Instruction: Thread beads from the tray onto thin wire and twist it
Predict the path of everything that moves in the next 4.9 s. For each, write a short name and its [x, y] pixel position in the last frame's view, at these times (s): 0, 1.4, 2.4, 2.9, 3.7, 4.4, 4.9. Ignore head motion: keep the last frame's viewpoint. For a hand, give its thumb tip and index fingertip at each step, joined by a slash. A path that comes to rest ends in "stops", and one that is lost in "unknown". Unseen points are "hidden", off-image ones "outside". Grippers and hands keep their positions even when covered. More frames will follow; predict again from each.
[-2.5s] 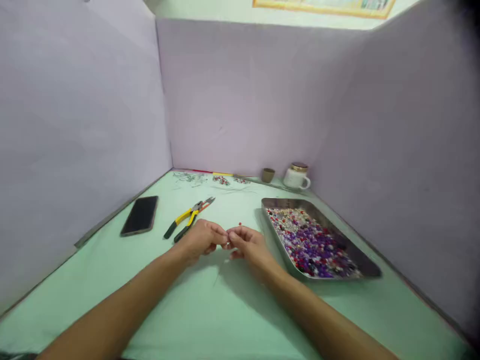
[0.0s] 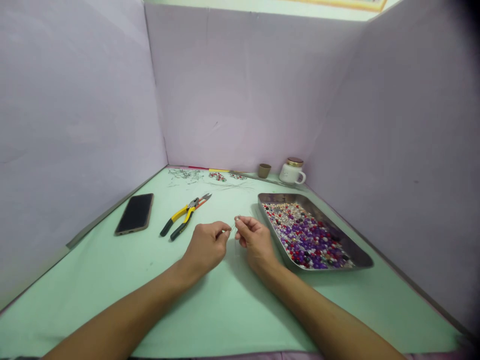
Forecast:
thin beaded wire sprig: [235, 228] [228, 236] [226, 230] [228, 232] [227, 230] [223, 225] [223, 226]
left hand: [229, 233]/[232, 236] [230, 233]/[227, 231] [226, 232]/[224, 236] [227, 234]/[225, 238] [224, 234]/[225, 237] [223, 227]/[219, 229] [224, 229]/[220, 230]
right hand: [235, 220]/[235, 221] [226, 234]/[227, 235] [229, 231]/[228, 233] [230, 231]/[231, 236] [232, 231]/[227, 237] [238, 225]/[229, 220] unknown

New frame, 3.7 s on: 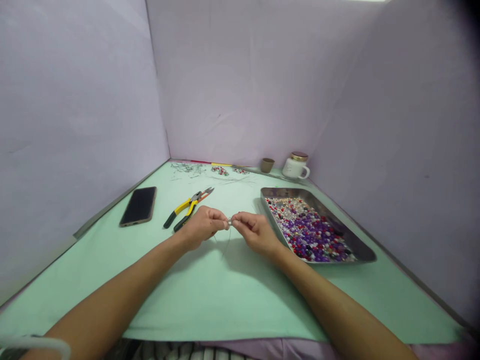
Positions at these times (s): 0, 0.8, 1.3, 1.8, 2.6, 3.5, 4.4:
left hand: [227, 226]/[227, 229] [226, 219]/[221, 221] [226, 221]/[222, 222] [225, 219]/[220, 223] [228, 221]/[227, 227] stops
right hand: [234, 223]/[230, 229] [241, 216]/[232, 211] unknown

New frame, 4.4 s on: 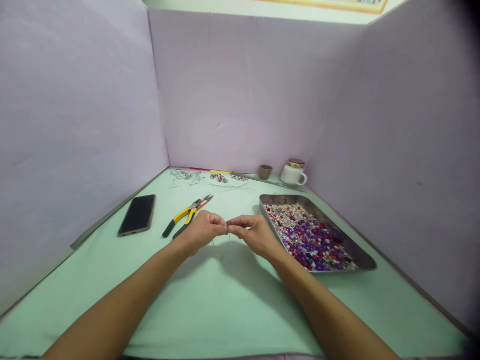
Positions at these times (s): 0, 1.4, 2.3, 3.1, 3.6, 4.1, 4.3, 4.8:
left hand: [229, 230]/[224, 235] [226, 236]/[227, 236] [227, 230]/[225, 232] [228, 232]/[226, 235] [227, 232]/[225, 234] [229, 232]/[223, 233] [226, 230]/[220, 230] [219, 237]/[218, 237]
right hand: [229, 228]/[226, 228] [226, 229]/[227, 233] [228, 228]/[225, 227] [232, 231]/[231, 233] [232, 231]/[231, 236] [231, 232]/[233, 235] [230, 232]/[233, 235] [230, 227]/[226, 228]

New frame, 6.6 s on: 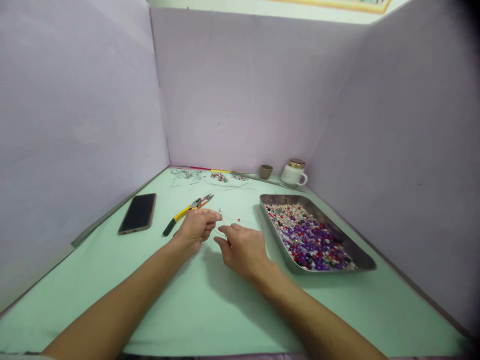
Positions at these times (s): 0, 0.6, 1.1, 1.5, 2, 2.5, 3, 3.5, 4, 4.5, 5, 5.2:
thin beaded wire sprig: [221, 218] [221, 219] [225, 223] [224, 223] [224, 223] [224, 223] [224, 223] [214, 211] [214, 206] [215, 207] stops
left hand: [223, 217]/[213, 221] [222, 219]/[217, 223] [224, 225]/[211, 227] [224, 224]/[211, 226] [223, 223]/[211, 226] [223, 224]/[213, 227] [224, 224]/[215, 226] [216, 211]/[208, 215] [212, 204]/[209, 208] [214, 206]/[213, 209] stops
right hand: [221, 238]/[221, 237] [213, 301]/[214, 304] [298, 215]/[295, 215] [285, 213]/[281, 214] [288, 214]/[285, 214] [291, 211]/[288, 210] [288, 214]/[284, 214] [247, 217]/[243, 210] [227, 245]/[224, 237] stops

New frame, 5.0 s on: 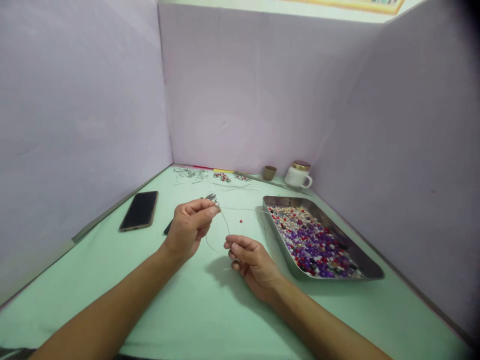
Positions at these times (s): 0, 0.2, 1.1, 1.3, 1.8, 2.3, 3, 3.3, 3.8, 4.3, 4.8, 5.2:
thin beaded wire sprig: [219, 208] [220, 209] [222, 226] [223, 229] [224, 223] [235, 234] [224, 245] [226, 274] [231, 248] [239, 229] [230, 235] [228, 238]
small pale bead: [228, 242] [228, 242] [223, 246] [226, 251] [230, 242] [235, 235] hidden hidden hidden hidden hidden hidden
left hand: [218, 208]/[217, 212] [218, 209]/[217, 214] [218, 225]/[208, 227] [221, 227]/[209, 228] [224, 222]/[217, 225] [237, 236]/[234, 242] [222, 250]/[223, 254] [225, 277]/[226, 281] [225, 238]/[219, 240] [231, 218]/[228, 224] [232, 232]/[229, 239] [234, 230]/[235, 231]
right hand: [231, 246]/[227, 239] [231, 247]/[227, 240] [236, 237]/[235, 234] [234, 242]/[235, 239] [231, 247]/[225, 254] [236, 235]/[232, 249] [238, 243]/[235, 247] [224, 273]/[226, 284] [234, 244]/[234, 252] [244, 225]/[241, 230] [230, 241]/[224, 241] [229, 240]/[227, 245]

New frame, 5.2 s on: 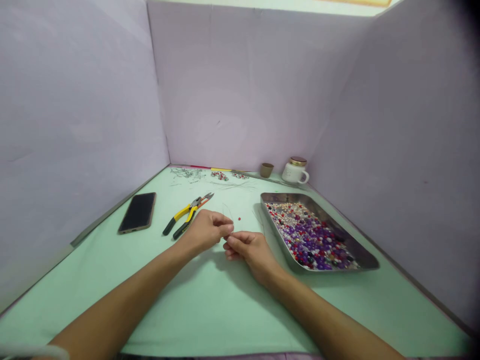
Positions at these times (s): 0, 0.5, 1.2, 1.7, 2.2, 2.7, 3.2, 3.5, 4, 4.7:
thin beaded wire sprig: [226, 236] [228, 238] [226, 245] [225, 249] [239, 229] [230, 237] [227, 242] [223, 258] [228, 233] [230, 233]
left hand: [232, 228]/[233, 229] [227, 235]/[224, 244] [213, 217]/[209, 224] [216, 222]/[212, 227] [213, 220]/[210, 227] [211, 210]/[211, 210] [212, 213]/[210, 217] [218, 219]/[215, 222] [223, 220]/[222, 215] [231, 230]/[232, 232]
right hand: [227, 237]/[225, 243] [230, 239]/[227, 243] [229, 251]/[228, 256] [228, 254]/[227, 260] [239, 228]/[240, 232] [233, 237]/[233, 243] [229, 244]/[230, 250] [226, 262]/[224, 266] [229, 235]/[229, 240] [233, 231]/[231, 235]

